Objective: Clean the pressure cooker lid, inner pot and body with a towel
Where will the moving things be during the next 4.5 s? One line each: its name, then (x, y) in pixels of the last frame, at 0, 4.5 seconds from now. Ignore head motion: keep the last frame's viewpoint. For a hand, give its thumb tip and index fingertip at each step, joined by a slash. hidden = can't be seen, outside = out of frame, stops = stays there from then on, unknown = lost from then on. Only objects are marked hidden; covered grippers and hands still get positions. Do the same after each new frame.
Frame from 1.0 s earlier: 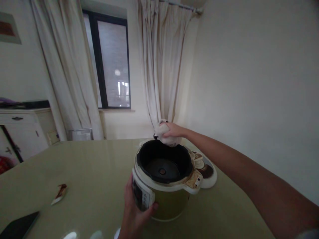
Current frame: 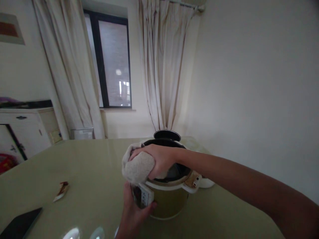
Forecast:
off-white towel: (138, 165) (151, 220)
right hand: (148, 181)/(131, 165) (150, 238)/(146, 214)

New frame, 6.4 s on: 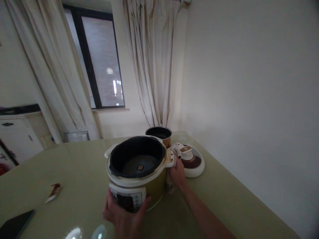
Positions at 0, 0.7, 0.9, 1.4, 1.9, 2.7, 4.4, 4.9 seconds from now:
gold and white pressure cooker body: (138, 174) (139, 168) (137, 169) (135, 172) (135, 170) (136, 170) (137, 167) (135, 172)
off-white towel: (172, 178) (138, 190) (126, 194) (165, 181) (150, 182) (168, 181) (117, 181) (141, 164)
left hand: (144, 193)/(107, 187) (131, 190)/(127, 179) (126, 184)/(129, 179) (121, 177)/(122, 167) (135, 166)/(139, 171) (136, 167)/(140, 171) (109, 170)/(123, 166) (109, 179)/(112, 168)
right hand: (168, 160)/(166, 155) (127, 200)/(127, 185) (97, 206)/(103, 202) (158, 181)/(159, 173) (144, 194)/(142, 176) (166, 169)/(165, 164) (85, 193)/(91, 194) (134, 161)/(136, 150)

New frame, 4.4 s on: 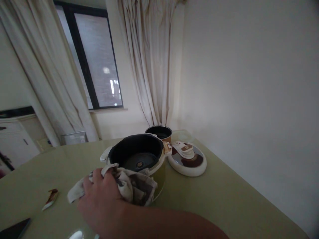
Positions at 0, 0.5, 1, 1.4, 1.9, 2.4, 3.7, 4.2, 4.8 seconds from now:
gold and white pressure cooker body: (138, 169) (136, 173) (137, 173) (138, 173) (138, 173) (139, 175) (125, 183) (123, 181) (126, 185)
off-white towel: (117, 184) (142, 165) (144, 165) (168, 180) (170, 175) (168, 150) (147, 183) (147, 192) (162, 171)
left hand: (108, 173)/(123, 168) (109, 182)/(111, 170) (113, 184)/(111, 170) (115, 185)/(100, 173) (150, 162)/(143, 173) (137, 172)/(130, 184) (113, 176)/(109, 187) (127, 189)/(123, 174) (137, 191)/(125, 175)
right hand: (83, 198)/(89, 199) (134, 162)/(136, 150) (139, 179)/(137, 162) (163, 189)/(163, 176) (165, 172)/(164, 163) (164, 146)/(162, 144) (139, 198)/(140, 179) (145, 202)/(140, 191) (155, 183)/(155, 169)

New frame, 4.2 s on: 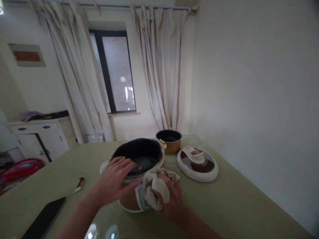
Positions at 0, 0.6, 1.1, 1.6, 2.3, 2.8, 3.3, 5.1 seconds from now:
gold and white pressure cooker body: (137, 175) (139, 179) (138, 174) (142, 175) (146, 177) stops
off-white towel: (157, 187) (171, 171) (171, 168) (173, 153) (177, 165) (180, 174) (180, 164) (165, 200)
left hand: (140, 181)/(137, 169) (149, 184)/(138, 170) (137, 166)/(136, 172) (144, 172)/(142, 178) (155, 187)/(149, 173) (155, 179)/(147, 176) (159, 197)/(146, 179) (161, 180)/(151, 178)
right hand: (155, 197)/(151, 185) (164, 181)/(164, 168) (163, 169)/(165, 163) (168, 146)/(166, 145) (173, 156)/(173, 153) (175, 165)/(174, 162) (174, 155)/(174, 152) (160, 205)/(156, 192)

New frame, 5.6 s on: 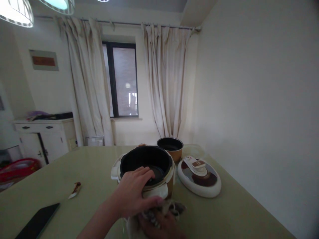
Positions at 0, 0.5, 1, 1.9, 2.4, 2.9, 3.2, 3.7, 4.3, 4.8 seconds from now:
off-white towel: (157, 215) (162, 217) (158, 221) (179, 162) (181, 182) (179, 174) (178, 176) (179, 171) (175, 179) (169, 183)
left hand: (162, 202)/(154, 181) (159, 202)/(154, 183) (159, 203)/(155, 183) (156, 199)/(155, 180) (163, 195)/(159, 179) (138, 198)/(132, 180) (147, 198)/(138, 182) (161, 186)/(152, 182) (139, 197)/(131, 177) (147, 194)/(144, 168)
right hand: (146, 224)/(138, 218) (135, 226)/(134, 215) (149, 234)/(147, 212) (173, 156)/(171, 153) (174, 182)/(173, 176) (172, 177)/(169, 172) (172, 183)/(169, 175) (173, 177)/(170, 170) (170, 188)/(166, 174) (161, 189)/(161, 176)

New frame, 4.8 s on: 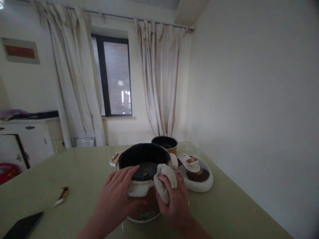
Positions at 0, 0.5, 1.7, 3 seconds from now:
gold and white pressure cooker body: (145, 182) (144, 175) (148, 171) (148, 168)
off-white towel: (165, 181) (131, 187) (173, 181) (147, 204)
left hand: (142, 193)/(139, 168) (123, 187)/(129, 172) (159, 179)/(152, 163) (157, 174)/(146, 169)
right hand: (157, 188)/(156, 175) (118, 210)/(121, 192) (175, 169)/(173, 168) (141, 215)/(137, 207)

